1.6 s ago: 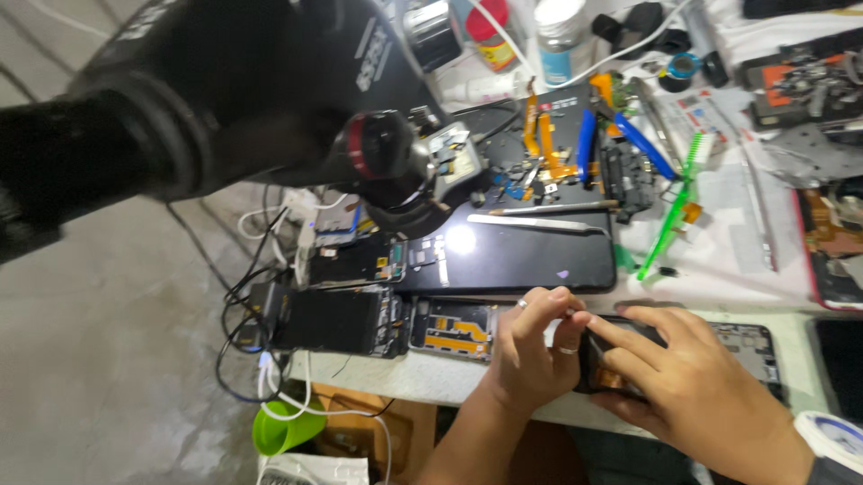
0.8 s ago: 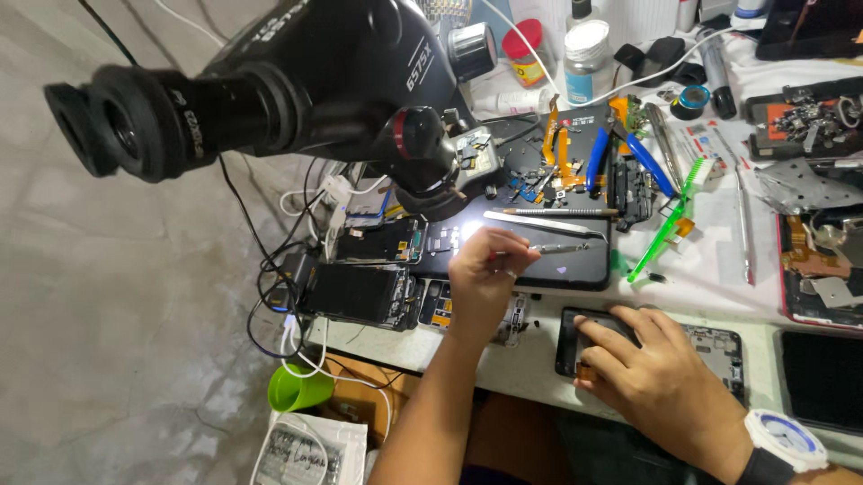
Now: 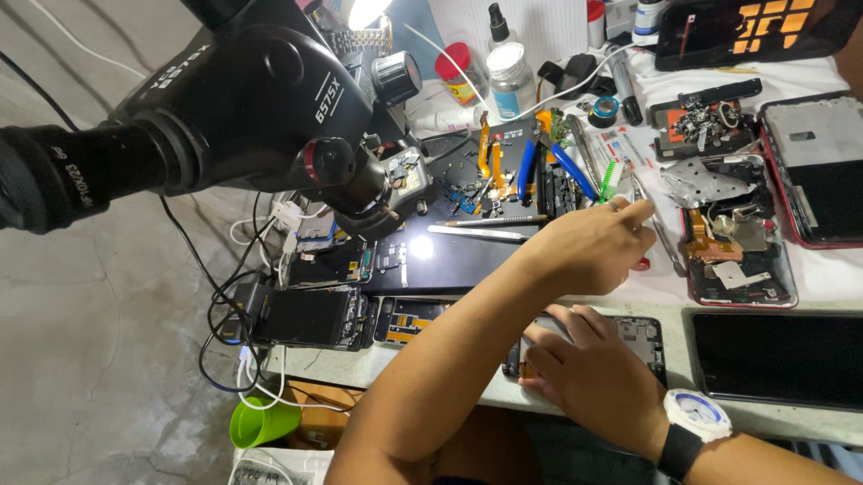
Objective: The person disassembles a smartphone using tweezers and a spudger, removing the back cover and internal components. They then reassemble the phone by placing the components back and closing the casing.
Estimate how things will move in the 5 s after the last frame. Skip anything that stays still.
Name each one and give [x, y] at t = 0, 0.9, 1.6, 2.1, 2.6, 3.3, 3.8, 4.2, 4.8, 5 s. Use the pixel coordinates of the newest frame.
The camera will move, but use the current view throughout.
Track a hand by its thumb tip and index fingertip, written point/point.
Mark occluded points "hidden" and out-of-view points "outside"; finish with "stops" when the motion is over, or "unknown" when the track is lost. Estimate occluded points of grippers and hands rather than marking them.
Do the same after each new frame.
open phone chassis with orange flex cable: [587, 348] [585, 349] [592, 359] [592, 359] [592, 359] [592, 359] [588, 348] [577, 376] [579, 386] [578, 386]
flat metal spudger: [661, 229] hidden [631, 165] [668, 198] [596, 208] [469, 370] [444, 342] [464, 368] [474, 397] [477, 406]
black plastic speaker module: [512, 348] [512, 348] [512, 348] [512, 348] [512, 348] [512, 348] [516, 343] [535, 339] [542, 345] [541, 345]
left hand: [626, 258]/[627, 251] [686, 245]/[707, 234] [643, 170]/[637, 148] [648, 209]/[645, 178] [542, 239]/[525, 206] [461, 368]/[465, 336] [458, 346]/[466, 331] [488, 362]/[481, 354] [505, 375]/[488, 371] [506, 381]/[493, 380]
right hand: [527, 388]/[531, 347] [527, 386]/[535, 356] [570, 335]/[583, 308] [666, 193]/[673, 204] [632, 197]/[641, 191] [575, 285]/[568, 274] [540, 388]/[546, 351] [552, 400]/[566, 358] [562, 411]/[562, 378] [561, 409]/[562, 377]

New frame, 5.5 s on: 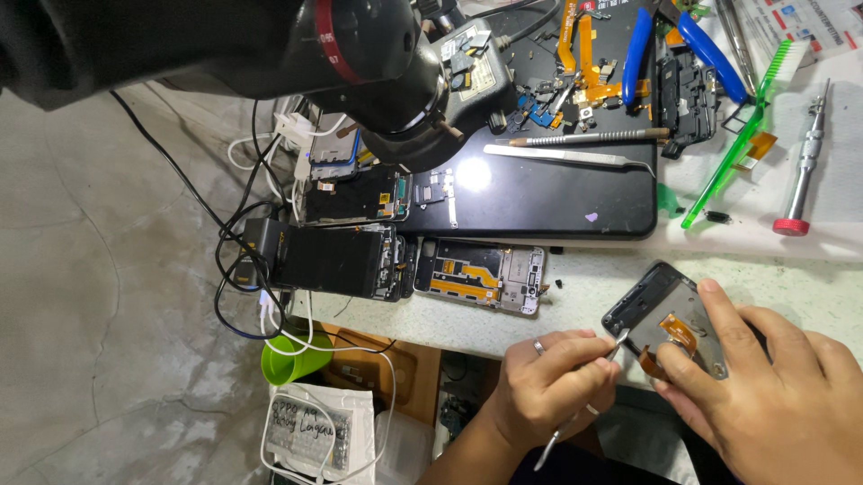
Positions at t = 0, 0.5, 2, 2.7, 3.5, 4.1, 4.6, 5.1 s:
open phone chassis with orange flex cable: [690, 353] [691, 347] [723, 381] [703, 382] [700, 382] [711, 373] [702, 333] [736, 318]
flat metal spudger: [583, 400] [577, 406] [683, 376] [693, 379] [692, 379] [667, 373] [556, 310] [547, 307]
black plastic speaker module: [642, 299] [642, 294] [674, 280] [659, 286] [655, 286] [660, 279] [634, 291] [647, 308]
left hand: [617, 364]/[605, 363] [611, 370]/[599, 372] [696, 352]/[709, 324] [716, 352]/[714, 340] [714, 343]/[708, 351] [702, 341]/[691, 340] [594, 308]/[584, 294] [570, 304]/[572, 289]
right hand: [669, 384]/[674, 342] [673, 382]/[676, 338] [739, 384]/[727, 351] [734, 390]/[720, 344] [734, 386]/[716, 339] [739, 369]/[719, 337] [645, 364]/[689, 261] [670, 371]/[664, 263]

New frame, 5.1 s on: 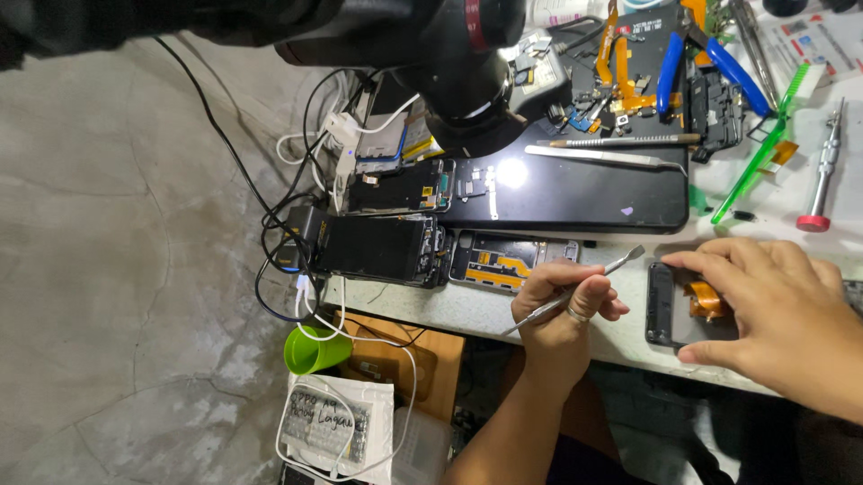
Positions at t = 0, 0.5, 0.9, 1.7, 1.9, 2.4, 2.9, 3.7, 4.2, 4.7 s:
open phone chassis with orange flex cable: [742, 313] [746, 317] [747, 312] [750, 301] [755, 309] [755, 309] [755, 309] [755, 309] [755, 309] [762, 301]
flat metal spudger: [573, 290] [580, 284] [577, 279] [583, 293] [574, 299] [574, 302] [594, 312] [598, 313] [583, 300] [574, 287]
black plastic speaker module: [659, 304] [659, 308] [656, 303] [632, 318] [630, 294] [708, 227] [681, 208] [617, 195] [627, 188] [627, 188]
left hand: [596, 286]/[596, 275] [606, 284]/[603, 262] [600, 275]/[603, 259] [613, 281]/[609, 270] [602, 285]/[598, 273] [597, 289]/[589, 273] [614, 293]/[614, 285] [620, 291]/[617, 284] [609, 285]/[605, 266] [605, 280]/[609, 272]
right hand: [682, 361]/[675, 261] [680, 366]/[672, 264] [677, 356]/[674, 265] [688, 319]/[643, 287] [673, 304]/[645, 276] [759, 235]/[736, 218] [732, 223]/[717, 211] [648, 201]/[646, 186] [685, 299]/[678, 257] [682, 332]/[666, 269]

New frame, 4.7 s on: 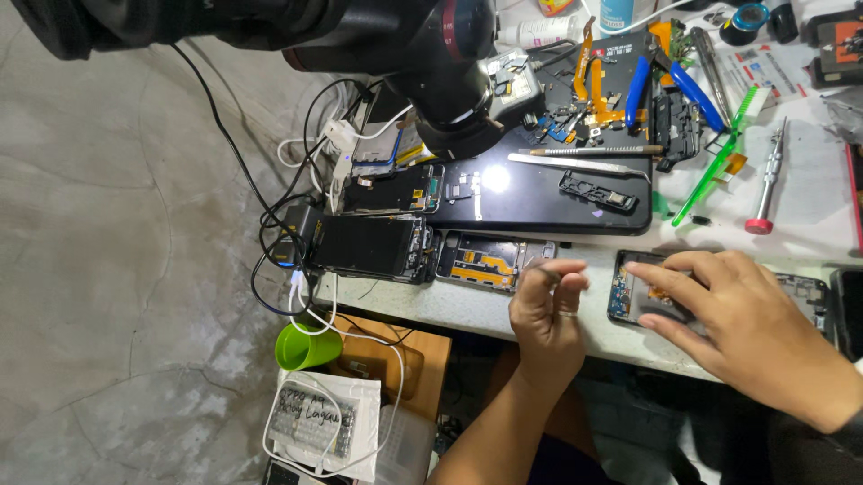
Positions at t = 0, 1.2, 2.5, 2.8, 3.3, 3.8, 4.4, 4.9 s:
flat metal spudger: [550, 280] [551, 264] [589, 156] stops
left hand: [578, 275]/[582, 268] [528, 292]/[539, 265] [561, 286]/[565, 282] [557, 279]/[563, 282] [609, 273]/[607, 262] [632, 157]/[628, 160] [616, 151]/[618, 151] [610, 164]/[608, 169]
right hand: [649, 326]/[635, 268] [668, 315]/[671, 295] [666, 316]/[657, 295] [654, 321]/[659, 299] [648, 334]/[655, 306] [661, 332]/[669, 305] stops

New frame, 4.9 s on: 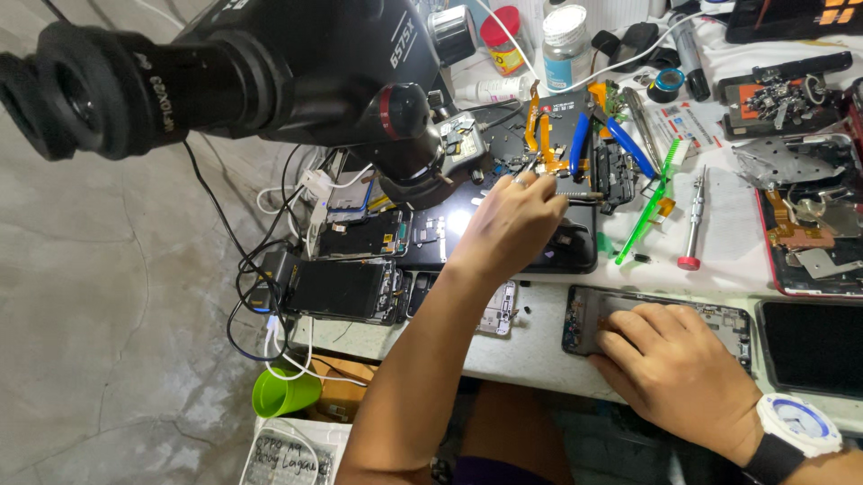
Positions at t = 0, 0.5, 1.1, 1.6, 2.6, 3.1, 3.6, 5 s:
curved-tip metal tweezers: hidden hidden hidden [581, 367] [524, 372] [526, 369] [526, 370] [530, 387]
left hand: [551, 213]/[550, 217] [535, 215]/[536, 217] [565, 236]/[568, 225] [565, 377]/[560, 367] [522, 389]/[531, 361] [515, 391]/[528, 364] [520, 390]/[528, 364] [537, 400]/[542, 371]

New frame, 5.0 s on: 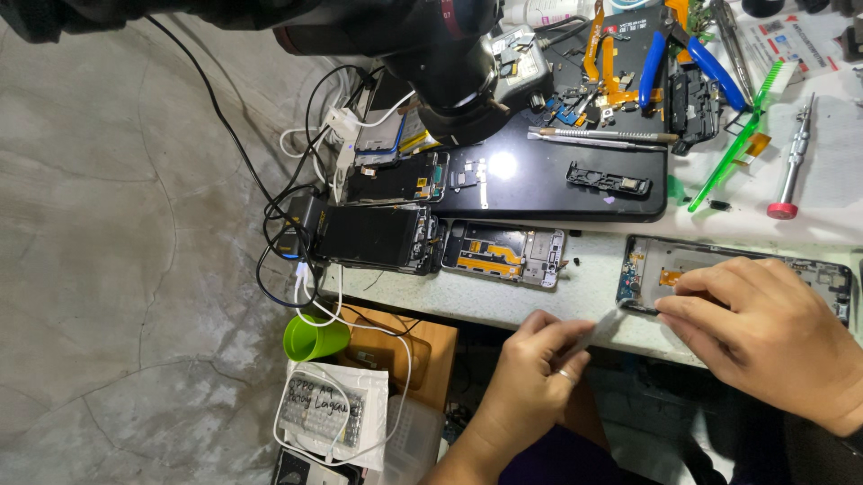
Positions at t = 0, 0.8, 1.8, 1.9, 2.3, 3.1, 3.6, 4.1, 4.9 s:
open phone chassis with orange flex cable: [734, 284] [737, 285] [735, 283] [732, 283] [727, 285] [730, 291] [731, 296] [731, 286] [744, 301]
curved-tip metal tweezers: [583, 342] [575, 289] [530, 257] [537, 256] [559, 256] [577, 159] [579, 149] stops
left hand: [588, 356]/[594, 325] [568, 289]/[577, 265] [538, 272]/[537, 245] [560, 264]/[559, 242] [570, 274]/[574, 253] [561, 157]/[586, 145] [618, 272]/[626, 236] [652, 331]/[632, 233] [632, 309]/[630, 243]
right hand: [670, 323]/[669, 303] [671, 326]/[625, 285] [665, 325]/[655, 298] [663, 325]/[657, 299] [672, 326]/[659, 296] [766, 347]/[738, 250] [768, 347]/[735, 239] [766, 335]/[748, 235] [832, 311]/[826, 270]

